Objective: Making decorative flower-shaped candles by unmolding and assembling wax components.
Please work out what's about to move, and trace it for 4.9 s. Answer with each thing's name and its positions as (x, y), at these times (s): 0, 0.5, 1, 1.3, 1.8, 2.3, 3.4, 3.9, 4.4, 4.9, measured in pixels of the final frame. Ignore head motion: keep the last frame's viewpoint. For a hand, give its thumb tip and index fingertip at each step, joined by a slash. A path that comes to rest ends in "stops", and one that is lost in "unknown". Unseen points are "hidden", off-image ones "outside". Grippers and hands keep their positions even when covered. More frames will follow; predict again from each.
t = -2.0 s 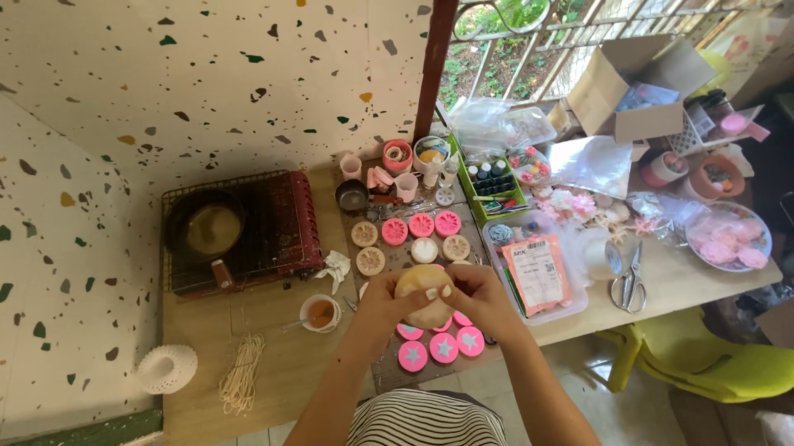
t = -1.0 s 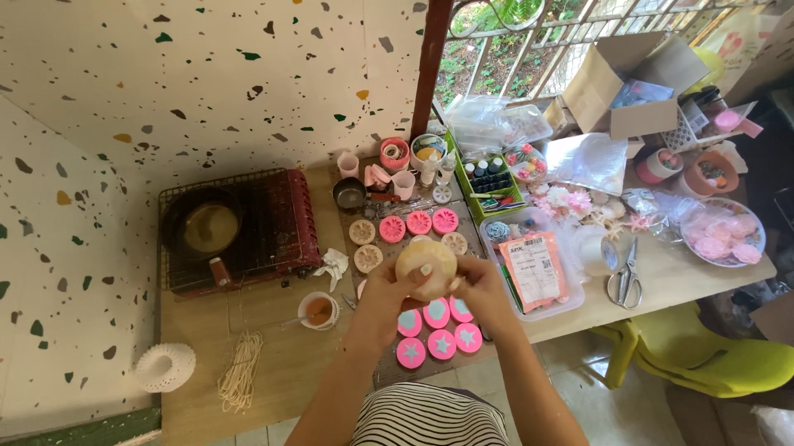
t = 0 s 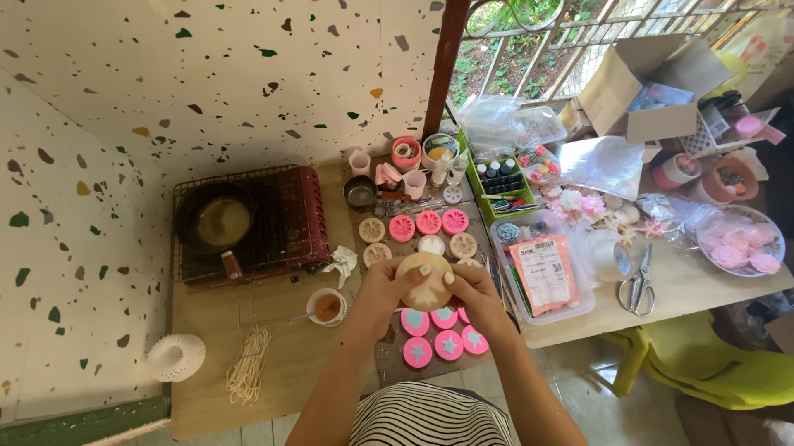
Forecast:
beige silicone flower mold: (424, 281) (419, 277) (414, 272) (417, 277) (448, 292) (541, 266) (454, 271) (324, 310) (285, 335) (306, 319)
white wax flower: (426, 292) (418, 290) (414, 284) (418, 286) (450, 296) (546, 265) hidden hidden hidden hidden
left hand: (421, 268)/(428, 267) (412, 265)/(420, 265) (403, 264)/(411, 263) (402, 264)/(414, 268) (429, 278)/(439, 285) (511, 255)/(517, 260) (438, 278)/(438, 269) (304, 319)/(312, 308) (260, 344)/(275, 331) (282, 323)/(298, 315)
right hand: (447, 275)/(432, 278) (436, 289)/(434, 292) (439, 288)/(433, 276) (413, 300)/(428, 263) (437, 314)/(466, 268) (550, 282)/(574, 243) (613, 203)/(614, 197) (434, 313)/(428, 306) (354, 345)/(351, 342) (353, 340)/(347, 328)

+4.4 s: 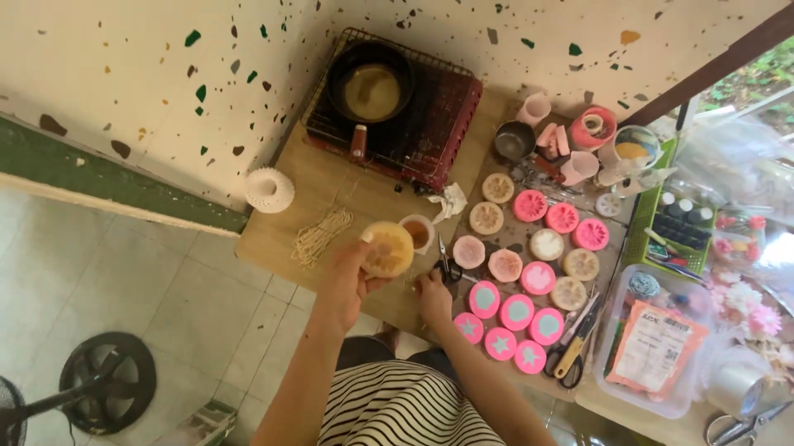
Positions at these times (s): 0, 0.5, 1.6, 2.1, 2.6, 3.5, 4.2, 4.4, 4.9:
beige silicone flower mold: (386, 249) (409, 248) (483, 284) (494, 288) (498, 290) (483, 292) (501, 272) (530, 247) (526, 241)
left hand: (363, 242)/(379, 238) (393, 239)/(407, 240) (473, 259)/(482, 275) (480, 267)/(482, 278) (483, 269)/(486, 284) (472, 263)/(479, 275) (472, 282)/(477, 287) (462, 282)/(468, 284) (452, 275)/(461, 280)
right hand: (417, 284)/(417, 280) (420, 280)/(421, 266) (491, 291)/(495, 283) (494, 290)/(497, 280) (495, 292)/(497, 285) (485, 289)/(487, 284) (509, 281)/(507, 278) (537, 254)/(543, 253) (533, 246)/(534, 239)

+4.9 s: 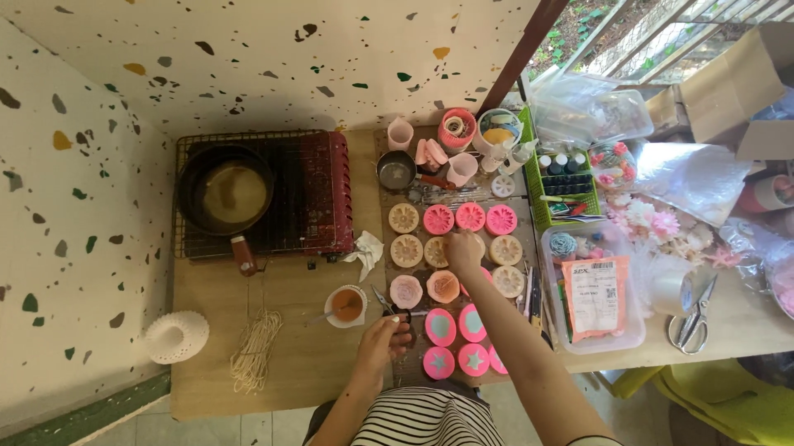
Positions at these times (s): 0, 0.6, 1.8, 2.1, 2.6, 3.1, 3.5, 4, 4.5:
beige silicone flower mold: (474, 247) (469, 247) (382, 306) (388, 321) (413, 384) (408, 379) (406, 377) (415, 386) (412, 371)
white wax flower: (468, 246) (469, 246) (382, 303) (388, 315) (412, 384) hidden hidden hidden hidden
left hand: (391, 322)/(403, 319) (392, 319)/(396, 322) (379, 304)/(379, 295) (385, 302)/(390, 296) (407, 348)/(410, 329) (399, 332)/(401, 325) (385, 330)/(398, 319) (385, 317)/(397, 311) (385, 309)/(394, 301)
right hand: (449, 245)/(447, 238) (461, 257)/(484, 244) (436, 245)/(439, 246) (414, 272)/(412, 282) (417, 327)/(414, 336) (412, 340)/(407, 335) (428, 324)/(414, 314) (418, 380)/(409, 366) (410, 367)/(409, 359)

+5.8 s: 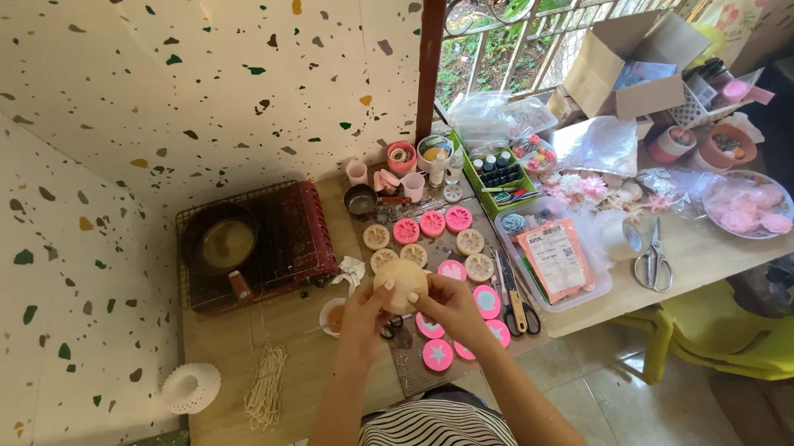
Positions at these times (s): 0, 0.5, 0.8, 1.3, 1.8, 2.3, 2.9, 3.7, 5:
beige silicone flower mold: (401, 286) (404, 275) (400, 292) (404, 288) (407, 303) (405, 299) (406, 304) (418, 290) (443, 243)
white wax flower: hidden hidden hidden hidden (411, 302) (403, 312) (403, 304) (420, 291) (612, 223)
left hand: (387, 284)/(392, 279) (392, 269)/(400, 269) (388, 275)/(398, 275) (399, 281)/(404, 277) (404, 302)/(411, 287) (390, 280)/(400, 281) (385, 283)/(404, 282) (397, 289)/(406, 286) (431, 245)/(431, 240)
right hand: (411, 301)/(410, 295) (422, 283)/(422, 286) (417, 296)/(418, 302) (420, 284)/(421, 293) (435, 280)/(418, 278) (415, 298)/(426, 302) (434, 294)/(417, 286) (409, 311)/(429, 260) (622, 216)/(615, 217)

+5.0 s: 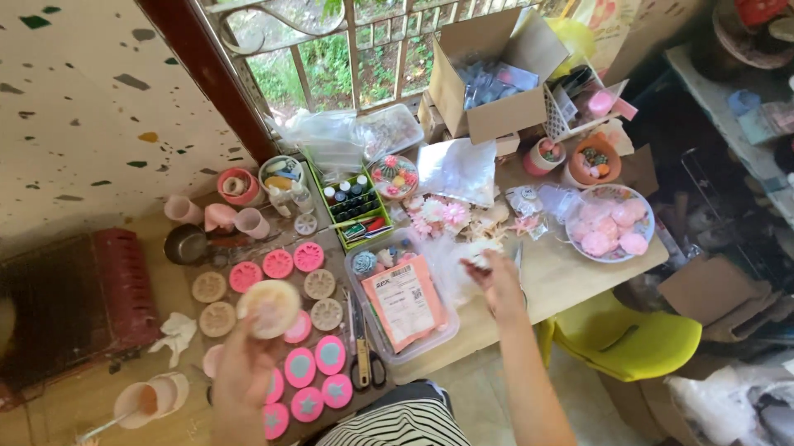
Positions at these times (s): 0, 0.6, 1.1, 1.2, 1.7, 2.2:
beige silicone flower mold: (268, 308) (191, 364) (182, 344) (142, 362) outside outside
left hand: (246, 317)/(255, 305) (168, 381)/(174, 366) (149, 366)/(156, 354) (111, 389)/(120, 378) outside outside
right hand: (487, 248)/(482, 248) (487, 207)/(490, 199) (503, 211)/(511, 201) (467, 219)/(472, 214) (228, 420)/(221, 420) (215, 422)/(216, 408)

